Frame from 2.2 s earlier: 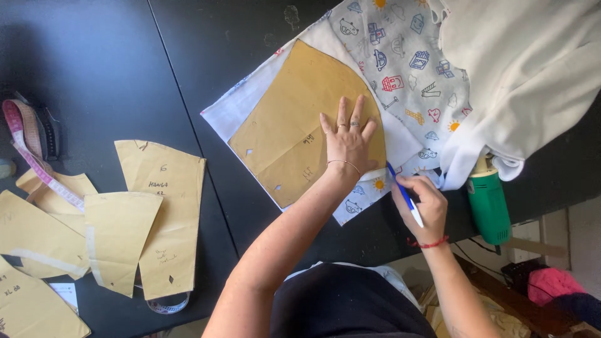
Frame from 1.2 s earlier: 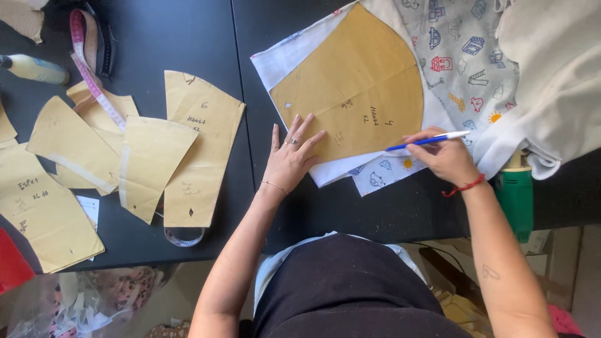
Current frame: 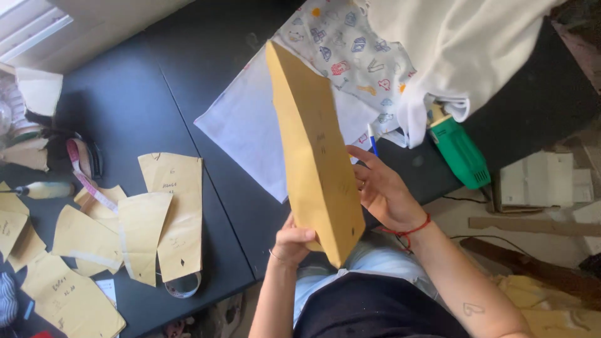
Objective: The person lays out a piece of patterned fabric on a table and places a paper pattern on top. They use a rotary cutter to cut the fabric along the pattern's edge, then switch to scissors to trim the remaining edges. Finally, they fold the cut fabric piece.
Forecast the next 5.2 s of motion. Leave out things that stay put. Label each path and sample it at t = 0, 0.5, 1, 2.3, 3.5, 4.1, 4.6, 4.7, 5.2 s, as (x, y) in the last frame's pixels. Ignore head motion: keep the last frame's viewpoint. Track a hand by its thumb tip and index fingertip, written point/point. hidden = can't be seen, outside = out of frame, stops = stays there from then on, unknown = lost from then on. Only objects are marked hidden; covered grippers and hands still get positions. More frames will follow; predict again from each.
tan paper sleeve pattern marked 4: (315, 155) (458, 262) outside hidden (421, 275) (421, 275) (421, 275) hidden hidden
green electric rotary cutter: (456, 148) (456, 148) (456, 148) (449, 136) (247, 236) (243, 218) (261, 203) (267, 200) (291, 181)
white fabric sleeve piece: (254, 127) (254, 127) (254, 127) (254, 127) (325, 123) (321, 123) (330, 123) stops
left hand: (317, 237)/(320, 203) (436, 336)/(437, 327) (494, 336)/(485, 328) (298, 240)/(303, 227) (254, 166)/(252, 135) stops
right hand: (372, 176)/(351, 150) (479, 315)/(486, 302) outside (439, 154)/(466, 136) (229, 227)/(242, 227) (232, 203)/(241, 208) (249, 183)/(258, 195) (253, 178)/(264, 192) (278, 158)/(287, 176)

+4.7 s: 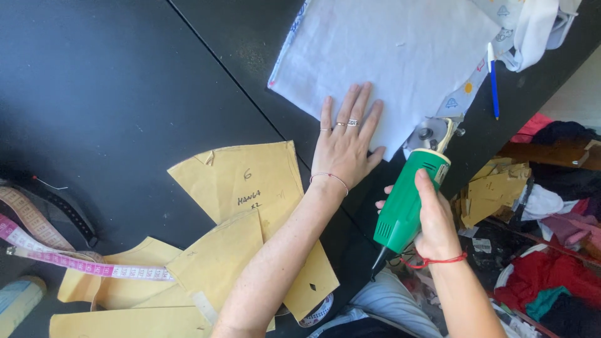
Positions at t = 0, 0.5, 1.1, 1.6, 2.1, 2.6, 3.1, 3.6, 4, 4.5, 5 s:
green electric rotary cutter: (415, 188) (437, 155) (459, 130) (477, 110) (529, 117) (536, 83) (540, 47) (534, 16) outside outside outside
white fabric sleeve piece: (385, 56) (384, 54) (386, 53) (379, 50) (366, 46) (355, 46) (351, 48) (351, 46) (351, 48) (355, 45) (357, 47)
left hand: (382, 149)/(380, 102) (383, 150)/(382, 102) (387, 147)/(382, 100) (388, 148)/(384, 102) (396, 141)/(394, 112) (398, 134)/(383, 114) (397, 133)/(385, 112) stops
right hand: (417, 169)/(403, 178) (445, 133)/(425, 149) (473, 105)/(449, 117) (492, 84)/(465, 100) (513, 115)/(509, 115) (526, 88)/(513, 81) (523, 48)/(515, 53) (520, 21)/(514, 25) (508, 0)/(512, 2) outside outside

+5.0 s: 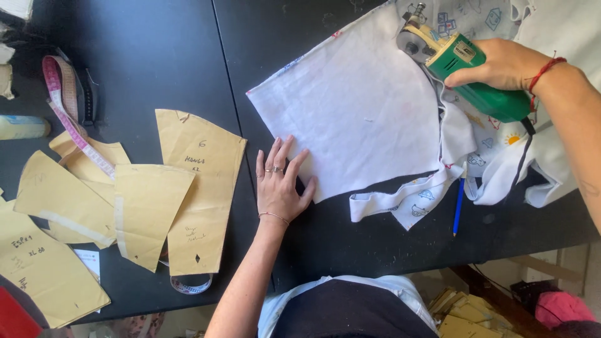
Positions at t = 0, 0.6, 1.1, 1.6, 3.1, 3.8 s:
green electric rotary cutter: (467, 70) (436, 41) (376, 43) (483, 239) (320, 288) (315, 233)
white fabric sleeve piece: (352, 111) (354, 113) (350, 121) (351, 106) (376, 165) (383, 164)
left hand: (312, 175)/(307, 151) (311, 173)/(305, 150) (313, 178)/(307, 153) (318, 174)/(312, 169) (288, 252)/(294, 242) (286, 253)/(293, 245)
right hand: (446, 81)/(456, 71) (418, 57)/(427, 47) (372, 71)/(392, 43) (465, 244)/(466, 233) (297, 283)/(327, 272) (285, 232)/(317, 217)

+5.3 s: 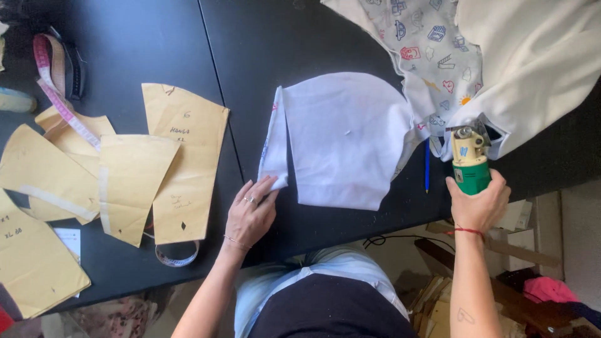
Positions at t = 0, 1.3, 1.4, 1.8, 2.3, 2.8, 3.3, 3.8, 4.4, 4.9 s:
narrow white fabric offcut strip: (274, 146) outside outside outside outside outside outside outside hidden hidden
red-handled scissors: hidden hidden hidden hidden (153, 205) (155, 204) (135, 245) (129, 217) (67, 313) (234, 264)
pink and white measuring tape: (61, 105) (61, 105) (61, 105) (61, 105) (61, 105) (61, 105) (61, 105) (158, 157) (49, 96) (49, 96)
left hand: (269, 198)/(280, 189) outside outside (151, 296)/(148, 290) (158, 209)/(131, 208) (165, 214)/(136, 212) (151, 257)/(160, 252) (139, 249)/(141, 250) outside (199, 288)/(192, 317)
right hand: (450, 180)/(490, 173) (168, 290)/(161, 282) (184, 265)/(182, 258) (194, 224)/(205, 214) (220, 264)/(218, 238) (223, 275)/(215, 255) (218, 275)/(211, 256) (168, 246)/(161, 220) (174, 238)/(161, 228) (230, 269)/(208, 217)

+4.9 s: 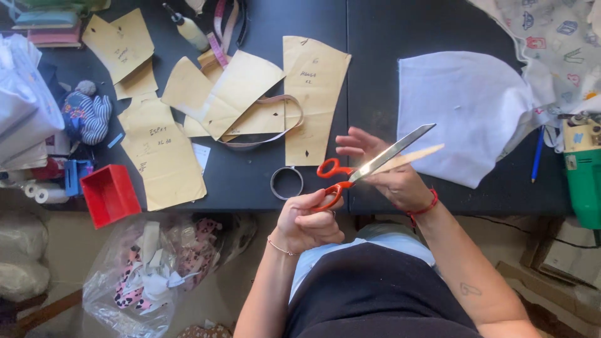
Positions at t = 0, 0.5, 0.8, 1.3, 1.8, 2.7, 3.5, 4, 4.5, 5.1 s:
white fabric sleeve piece: (457, 113) (457, 113) (445, 109) (399, 125) (398, 125) (397, 110) (400, 119) (393, 129) stops
cartoon-print fabric: (554, 42) (554, 42) (554, 42) (554, 42) (554, 42) (542, 97) (550, 93) (520, 106) stops
red-handled scissors: (362, 174) (471, 182) (530, 186) (530, 201) (503, 208) (496, 173) (548, 154) (487, 217) (479, 219) (448, 205)
left hand: (324, 191)/(319, 207) (421, 196)/(412, 212) (420, 143)/(397, 134) (379, 160)/(367, 155) (407, 210)/(417, 196) (393, 146)/(389, 129) (405, 166)/(413, 158) (419, 167)/(439, 152) (421, 167)/(439, 153) (424, 181)/(442, 153)
right hand: (360, 174)/(349, 130) (456, 194)/(444, 184) (516, 204)/(504, 191) (543, 236)/(514, 206) (496, 235)/(507, 225) (490, 191)/(507, 187) (533, 169)/(532, 178) (500, 252)/(508, 215) (488, 252)/(498, 215) (459, 222)/(470, 201)

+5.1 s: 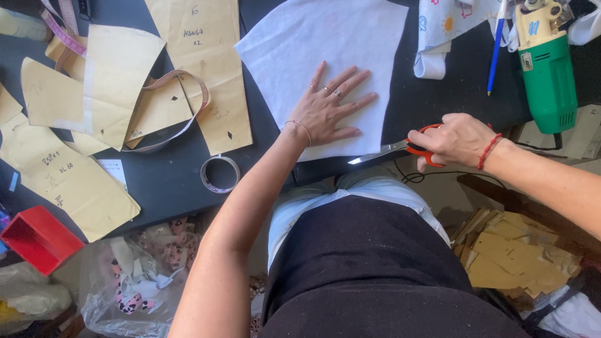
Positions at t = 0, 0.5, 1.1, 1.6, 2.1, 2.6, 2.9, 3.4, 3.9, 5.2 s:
white fabric sleeve piece: (324, 66) (325, 65) (328, 67) (329, 69) (329, 67) (334, 70) (341, 78) (335, 115) outside outside
red-handled scissors: (399, 147) (388, 149) (359, 155) (344, 158) (333, 160) (433, 121) (447, 78) hidden hidden hidden
left hand: (364, 135)/(379, 94) (364, 135)/(380, 94) (365, 133)/(380, 94) (366, 132)/(381, 93) (366, 131)/(381, 93) (309, 47)/(297, 14) (295, 29)/(296, 17) (277, 155)/(278, 141) outside outside
right hand: (414, 163)/(421, 139) (400, 173)/(404, 139) (371, 183)/(381, 150) (354, 178)/(366, 153) (345, 181)/(351, 159) (433, 150)/(443, 138) (454, 111)/(457, 95) (375, 79)/(383, 79) (164, 155)/(165, 144) outside

